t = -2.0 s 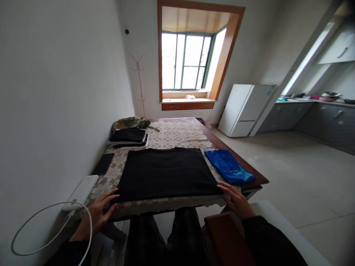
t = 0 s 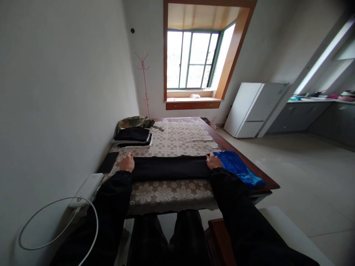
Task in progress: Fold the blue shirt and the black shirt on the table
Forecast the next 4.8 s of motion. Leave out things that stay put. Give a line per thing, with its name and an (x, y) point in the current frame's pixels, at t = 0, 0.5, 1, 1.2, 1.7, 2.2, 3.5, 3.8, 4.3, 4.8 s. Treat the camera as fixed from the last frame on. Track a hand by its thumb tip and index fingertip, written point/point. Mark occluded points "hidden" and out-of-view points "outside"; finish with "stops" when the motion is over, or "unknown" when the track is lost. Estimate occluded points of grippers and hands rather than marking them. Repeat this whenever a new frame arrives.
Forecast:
left hand: (132, 157)/(133, 157) (131, 157)/(132, 158) (135, 158)/(135, 156) (155, 162)/(157, 157) (166, 167)/(167, 159) (169, 168)/(170, 160) (166, 166)/(165, 158) (151, 165)/(150, 157) (141, 165)/(140, 158) (141, 165)/(140, 159)
right hand: (207, 156)/(208, 156) (207, 155)/(208, 156) (206, 156)/(205, 153) (183, 159)/(181, 155) (168, 166)/(169, 157) (171, 167)/(171, 159) (181, 165)/(181, 157) (193, 164)/(194, 157) (200, 164)/(200, 158) (199, 164)/(200, 158)

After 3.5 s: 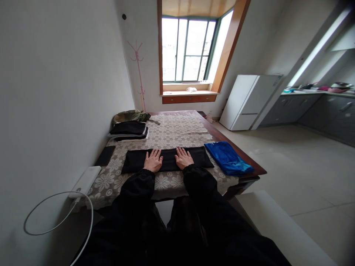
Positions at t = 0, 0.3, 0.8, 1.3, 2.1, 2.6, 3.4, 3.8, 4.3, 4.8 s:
left hand: (162, 158)/(162, 150) (147, 157)/(147, 150) (138, 157)/(136, 151) (138, 157)/(136, 151) (146, 155)/(146, 150) (159, 154)/(160, 150) (165, 158)/(166, 152) (166, 166)/(167, 157) (166, 182)/(168, 171) (165, 180)/(168, 171)
right hand: (176, 156)/(177, 149) (188, 155)/(189, 149) (194, 155)/(195, 149) (194, 155)/(195, 149) (184, 152)/(186, 145) (172, 155)/(172, 146) (167, 158)/(167, 152) (168, 166)/(167, 157) (169, 184)/(166, 171) (170, 181)/(167, 171)

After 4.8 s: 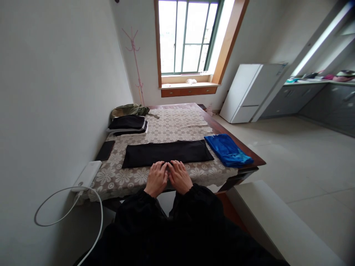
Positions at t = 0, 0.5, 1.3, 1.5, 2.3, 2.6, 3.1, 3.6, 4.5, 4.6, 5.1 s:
left hand: (166, 172)/(168, 164) (165, 170)/(169, 165) (157, 169)/(161, 165) (154, 169)/(158, 165) (138, 170)/(141, 166) (141, 166)/(143, 165) (164, 150)/(166, 145) (152, 149)/(153, 144) (148, 150)/(146, 143) (147, 149)/(146, 143) (134, 151)/(124, 147)
right hand: (170, 173)/(167, 164) (169, 172)/(166, 165) (179, 170)/(176, 163) (181, 169)/(178, 163) (198, 165)/(196, 161) (193, 161)/(192, 159) (166, 150)/(165, 145) (178, 147)/(178, 142) (185, 146)/(187, 140) stops

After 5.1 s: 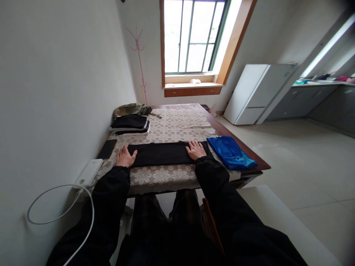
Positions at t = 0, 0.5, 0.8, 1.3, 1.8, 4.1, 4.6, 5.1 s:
black shirt: (168, 154) (167, 153) (167, 153) (166, 153) (175, 149) (188, 151) (187, 148) (187, 148)
left hand: (135, 151)/(126, 146) (132, 156)/(127, 154) (130, 154)/(125, 151) (135, 154)/(132, 147) (173, 150)/(169, 137) (183, 166)/(190, 156) (190, 166)/(188, 154) (191, 169)/(188, 155)
right hand: (187, 147)/(189, 141) (186, 147)/(188, 141) (187, 148)/(189, 141) (187, 146)/(187, 140) (177, 136)/(172, 141) (207, 150)/(207, 148) (196, 151)/(195, 144) (172, 151)/(169, 146)

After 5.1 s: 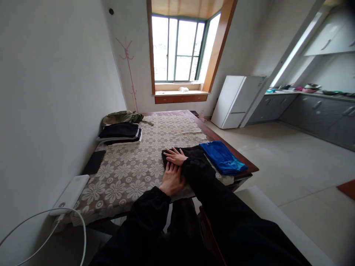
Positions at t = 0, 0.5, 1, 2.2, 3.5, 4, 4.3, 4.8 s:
black shirt: (185, 156) (185, 156) (185, 156) (185, 156) (180, 161) (182, 161) (180, 167) (177, 163)
left hand: (186, 178)/(183, 163) (183, 179)/(178, 168) (177, 163)/(176, 154) (171, 167)/(171, 157) (169, 170)/(163, 161) (166, 166)/(167, 156) (169, 169)/(171, 160) (163, 164)/(160, 155)
right hand: (166, 160)/(163, 155) (173, 147)/(166, 150) (172, 153)/(169, 149) unknown

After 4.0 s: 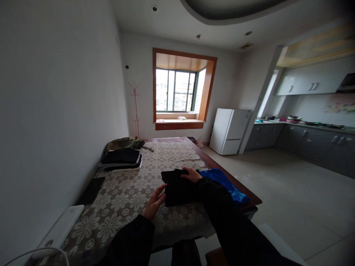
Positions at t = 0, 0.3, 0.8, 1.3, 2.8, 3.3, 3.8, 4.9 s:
black shirt: (181, 188) (178, 194) (176, 189) (174, 189) hidden (224, 184) hidden (217, 177)
left hand: (166, 195)/(167, 184) (169, 199)/(170, 189) (163, 192)/(160, 183) (159, 197)/(157, 183) (164, 195)/(160, 187) (163, 195)/(162, 189) (164, 196)/(162, 189) (148, 172)/(148, 168)
right hand: (181, 177)/(181, 174) (176, 180)/(175, 176) (163, 229)/(158, 216) (191, 184)/(186, 185) unknown

